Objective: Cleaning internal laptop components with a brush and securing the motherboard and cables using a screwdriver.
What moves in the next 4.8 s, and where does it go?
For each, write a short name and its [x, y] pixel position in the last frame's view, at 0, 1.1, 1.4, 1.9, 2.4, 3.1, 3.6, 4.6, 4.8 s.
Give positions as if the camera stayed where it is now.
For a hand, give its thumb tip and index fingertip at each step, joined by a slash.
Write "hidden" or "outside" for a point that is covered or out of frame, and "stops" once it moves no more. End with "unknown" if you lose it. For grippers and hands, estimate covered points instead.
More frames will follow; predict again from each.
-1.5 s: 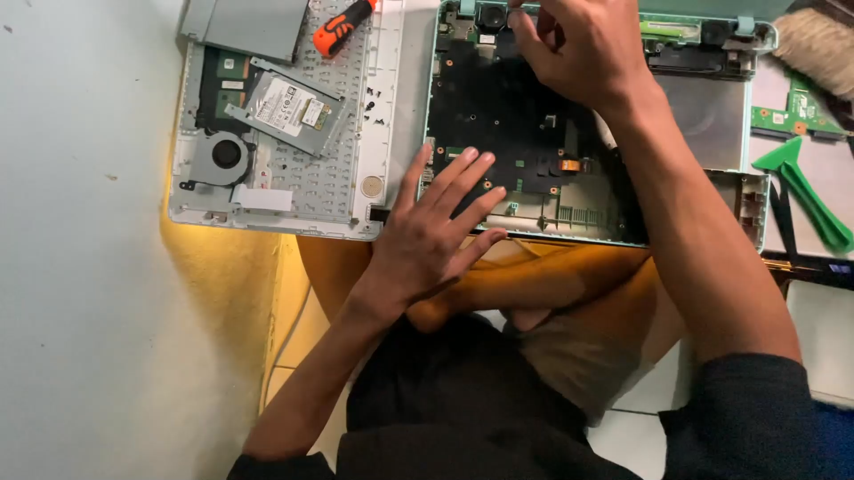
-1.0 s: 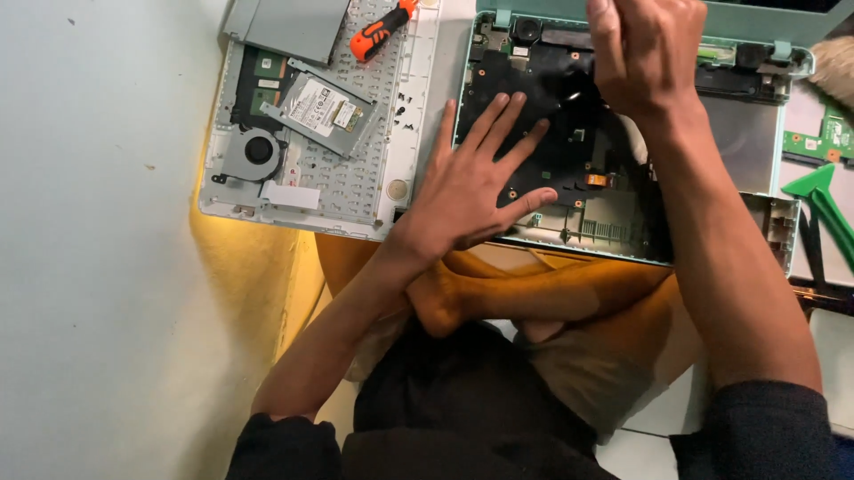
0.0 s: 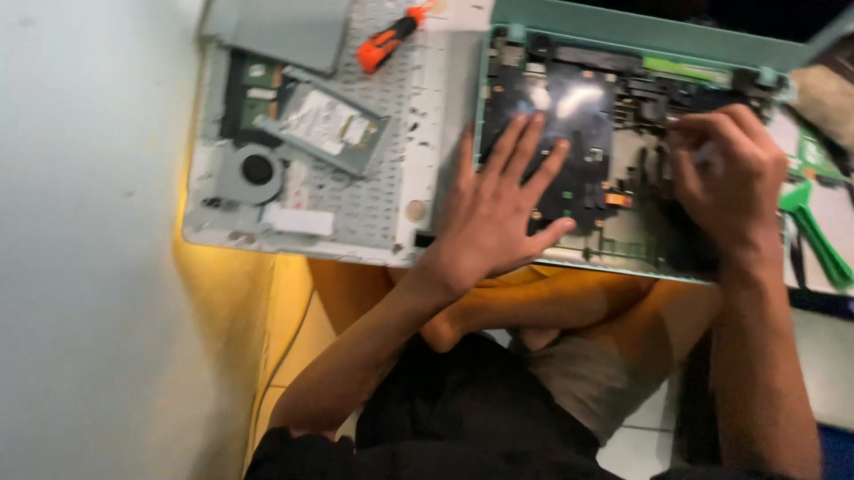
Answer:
small green circuit board: [814, 160] [814, 160] [814, 160] [814, 160] [813, 177] outside [706, 171] [654, 120] [646, 123]
blue-handled paintbrush: [830, 93] [830, 93] [830, 93] [830, 93] [830, 93] [830, 93] [830, 93] outside outside
left hand: [575, 224]/[565, 136] [552, 233]/[553, 155] [559, 229]/[566, 157] [573, 226]/[576, 154] [574, 225]/[578, 155] [601, 219]/[592, 162] [661, 196]/[697, 145] [620, 157]/[642, 107] [619, 160]/[638, 116]
right hand: [676, 135]/[672, 130] [562, 213]/[559, 194] [694, 260]/[711, 236] [813, 186]/[808, 154] [787, 191]/[797, 170] outside [753, 154]/[684, 138] outside outside

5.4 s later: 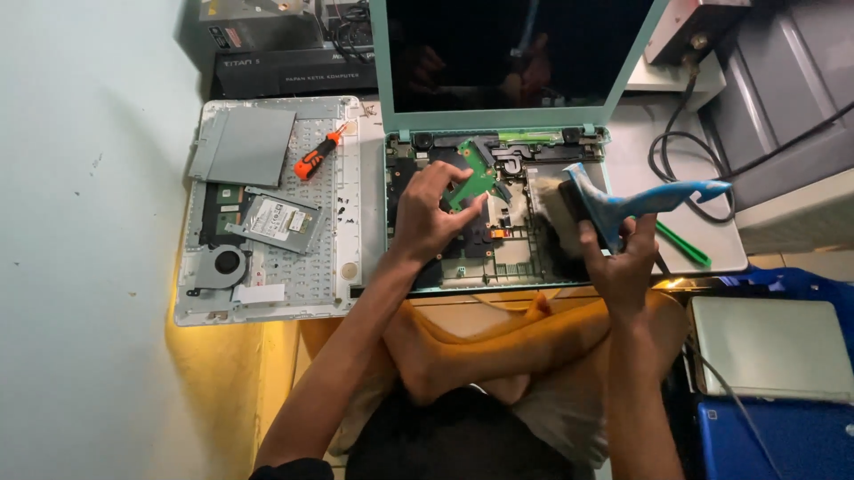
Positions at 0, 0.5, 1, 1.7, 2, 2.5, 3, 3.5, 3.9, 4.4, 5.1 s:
small green circuit board: [472, 179] [476, 178] [467, 171] [409, 172] [364, 186] [351, 190] [370, 193] [362, 193] [372, 197] [360, 192] [346, 195]
blue-handled paintbrush: [590, 208] [585, 214] [588, 208] [465, 158] [372, 135] [368, 143] [374, 148] [373, 147] [373, 146] [374, 143] [384, 154]
left hand: [485, 196]/[471, 176] [485, 192]/[472, 168] [478, 190]/[465, 167] [432, 183]/[410, 173] [377, 200]/[360, 188] [369, 200]/[350, 185] [380, 200]/[367, 183] [377, 196]/[365, 181] [388, 203]/[373, 186] [379, 200]/[362, 185] [377, 194]/[356, 187]
right hand: [585, 223]/[618, 207] [581, 229]/[612, 215] [580, 225]/[606, 196] [457, 176]/[482, 153] [378, 161]/[388, 123] [375, 166]/[386, 130] [378, 167]/[390, 137] [379, 171]/[389, 136] [379, 169]/[385, 129] [378, 168]/[385, 130] [390, 177]/[398, 133]

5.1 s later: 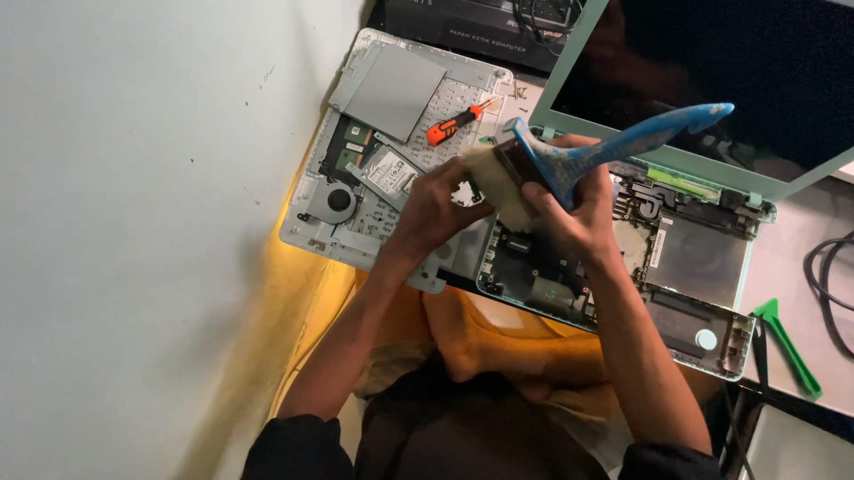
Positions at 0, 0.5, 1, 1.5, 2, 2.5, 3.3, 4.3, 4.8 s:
small green circuit board: [472, 184] [477, 160] [466, 179] [467, 181] [452, 164] [463, 156] [466, 173] [477, 176] [474, 184]
blue-handled paintbrush: [534, 165] [525, 188] [551, 160] [535, 157] [553, 151] [556, 145] [511, 176] [543, 156] [522, 150]
left hand: [502, 195]/[485, 181] [486, 188]/[476, 165] [483, 193]/[476, 171] [481, 196]/[471, 177] [468, 185]/[449, 162] [452, 146]/[456, 181] [464, 146]/[485, 164] [479, 183]/[476, 199] [474, 181]/[472, 193]
right hand: [526, 187]/[553, 144] [511, 205]/[529, 161] [537, 176]/[569, 140] [528, 179]/[556, 144] [540, 170]/[572, 136] [537, 170]/[572, 140] [498, 195]/[517, 160] [524, 176]/[560, 147] [510, 170]/[541, 144]

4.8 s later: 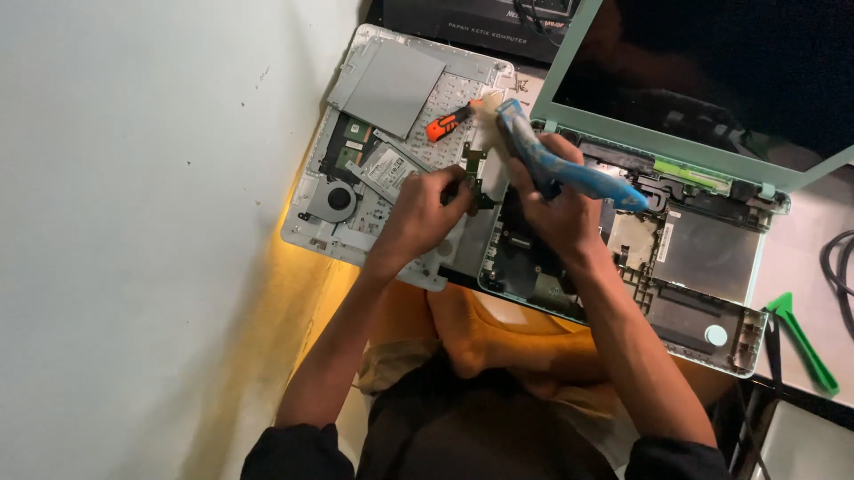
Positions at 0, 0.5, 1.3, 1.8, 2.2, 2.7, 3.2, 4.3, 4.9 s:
small green circuit board: [474, 180] [470, 187] [475, 144] [451, 148] [521, 165] [684, 239] [731, 247] [633, 304] [646, 284]
blue-handled paintbrush: [523, 144] [508, 144] [470, 169] [522, 142] [704, 148] outside outside outside outside
left hand: [474, 177]/[472, 189] [471, 179]/[468, 194] [437, 153]/[464, 169] [450, 148]/[459, 172] [533, 186]/[534, 172] [673, 252]/[677, 253] [716, 262]/[708, 241] [659, 306]/[651, 307] [658, 262]/[670, 281]
right hand: [511, 165]/[542, 138] [501, 171]/[526, 141] [487, 191]/[488, 171] [513, 159]/[537, 133] [694, 170]/[739, 145] outside outside [630, 329]/[654, 284] [633, 296]/[670, 261]

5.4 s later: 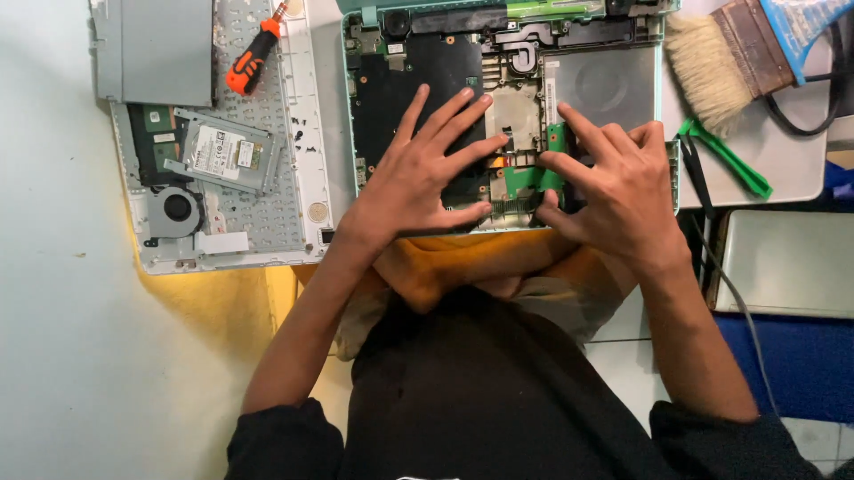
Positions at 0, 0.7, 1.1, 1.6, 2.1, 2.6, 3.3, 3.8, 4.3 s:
small green circuit board: [540, 171] [534, 172] [533, 166] [528, 158] [522, 154] stops
left hand: [493, 202]/[508, 138] [490, 194]/[487, 144] stops
right hand: [550, 188]/[547, 161] [536, 195]/[537, 161] [528, 189]/[532, 151] [515, 185]/[520, 147] [512, 178]/[515, 144] [512, 184]/[510, 144] [535, 222]/[532, 124] [534, 211]/[522, 134] [516, 206]/[511, 117]

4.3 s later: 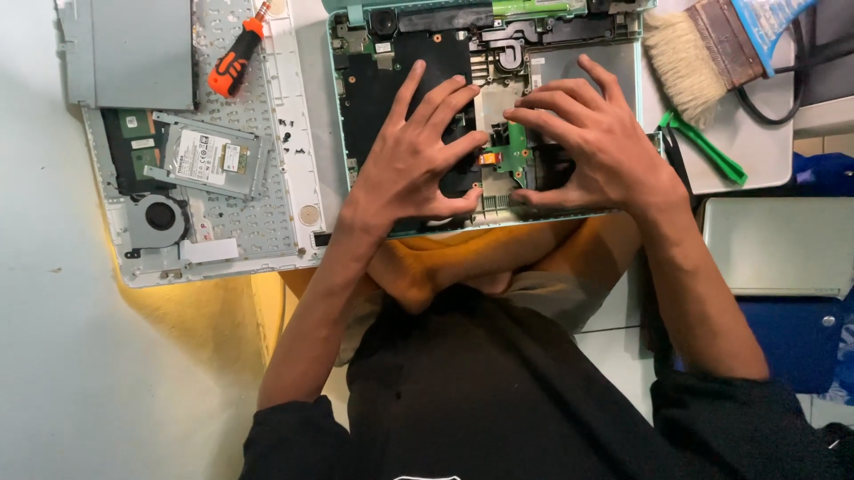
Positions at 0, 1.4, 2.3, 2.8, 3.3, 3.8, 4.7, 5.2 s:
left hand: [484, 189]/[483, 138] [483, 186]/[484, 135] [475, 190]/[466, 140] [477, 192]/[473, 133] [478, 192]/[470, 151] [476, 189]/[469, 154] [479, 188]/[471, 162] [479, 187]/[471, 164]
right hand: [514, 201]/[507, 112] [517, 192]/[523, 122] [505, 178]/[523, 127] [513, 189]/[529, 123] [536, 202]/[524, 112] [525, 186]/[536, 115] [506, 175]/[531, 115] [516, 168]/[536, 113]

